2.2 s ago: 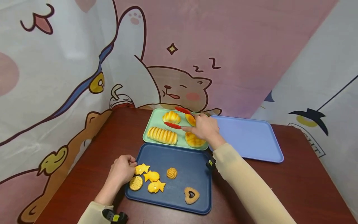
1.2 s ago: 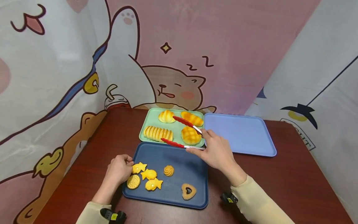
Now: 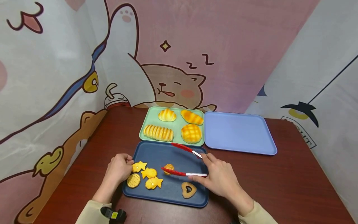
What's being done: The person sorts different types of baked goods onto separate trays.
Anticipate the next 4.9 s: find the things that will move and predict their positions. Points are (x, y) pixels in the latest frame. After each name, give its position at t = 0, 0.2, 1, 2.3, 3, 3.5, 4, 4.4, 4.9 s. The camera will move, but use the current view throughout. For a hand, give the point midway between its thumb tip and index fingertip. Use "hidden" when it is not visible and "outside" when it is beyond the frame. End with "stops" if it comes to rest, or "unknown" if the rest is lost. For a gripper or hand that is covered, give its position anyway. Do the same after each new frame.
red-tipped metal tongs: (186, 164) (187, 166) (186, 171) (189, 168) (201, 154) (218, 144) (225, 142) (227, 143) (228, 145)
small swirl cookie: (168, 169) (168, 169) (168, 169) (171, 165) (183, 149) (200, 137) (208, 135) (211, 136) (212, 138)
right hand: (199, 167) (198, 170) (198, 174) (201, 172) (213, 158) (229, 149) (236, 147) (238, 147) (239, 148)

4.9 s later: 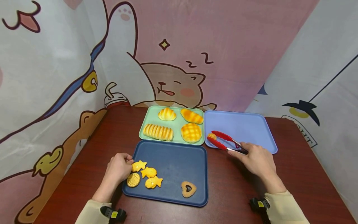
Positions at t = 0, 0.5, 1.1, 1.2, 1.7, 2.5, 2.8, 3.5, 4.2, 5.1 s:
red-tipped metal tongs: (228, 144) (230, 144) (224, 151) (224, 153) (218, 162) (215, 176) (213, 179) (211, 185) (211, 184) (219, 164)
heart-shaped cookie with dark center: (189, 189) (189, 189) (189, 189) (189, 189) (189, 189) (189, 189) (189, 189) (189, 189) (187, 187) (195, 160)
right hand: (239, 148) (241, 148) (235, 157) (234, 158) (227, 164) (224, 178) (223, 181) (221, 187) (221, 185) (230, 167)

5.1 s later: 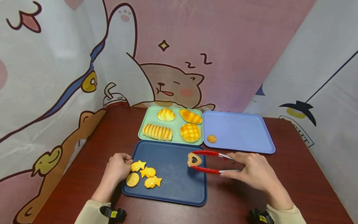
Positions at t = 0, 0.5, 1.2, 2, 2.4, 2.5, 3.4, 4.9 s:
red-tipped metal tongs: (218, 163) (226, 156) (237, 145) (244, 144) (244, 145) (244, 145) (234, 147) (187, 174)
heart-shaped cookie with dark center: (194, 160) (202, 151) (216, 138) (225, 135) (224, 137) stops
right hand: (228, 166) (236, 159) (248, 149) (255, 147) (254, 148) (254, 148) (245, 151) (197, 177)

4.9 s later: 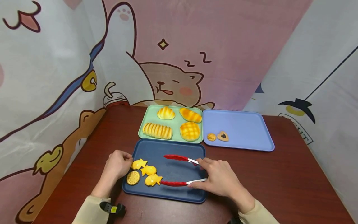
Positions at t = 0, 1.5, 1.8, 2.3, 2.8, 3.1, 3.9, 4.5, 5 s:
red-tipped metal tongs: (187, 172) (180, 178) (181, 177) (186, 172) (197, 163) (205, 155) (227, 142) (239, 140) (250, 141)
yellow fish-shaped cookie: (153, 180) (151, 180) (153, 179) (160, 174) (170, 161) (179, 151) (201, 135) (213, 132) (225, 131)
right hand: (197, 175) (189, 182) (191, 181) (196, 175) (205, 167) (214, 160) (235, 147) (248, 143) (260, 144)

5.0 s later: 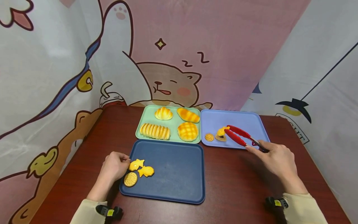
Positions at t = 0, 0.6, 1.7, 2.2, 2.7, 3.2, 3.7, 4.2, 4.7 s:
red-tipped metal tongs: (248, 141) (255, 144) (264, 148) (257, 144) (244, 145) (231, 150) (218, 154) (205, 158) (195, 161)
yellow fish-shaped cookie: (223, 131) (231, 133) (238, 138) stops
right hand: (258, 144) (266, 148) (278, 152) (269, 149) (255, 149) (241, 154) (227, 158) (213, 163) (204, 167)

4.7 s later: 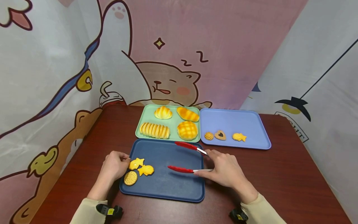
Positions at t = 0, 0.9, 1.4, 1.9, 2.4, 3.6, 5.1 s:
red-tipped metal tongs: (195, 160) (175, 167) (168, 171) (169, 171) (170, 170) (194, 151) (221, 135)
yellow fish-shaped cookie: (146, 170) (146, 170) (146, 170) (146, 171) (148, 170) (172, 146) (202, 127)
right hand: (204, 165) (184, 171) (177, 173) (177, 174) (179, 173) (203, 156) (232, 139)

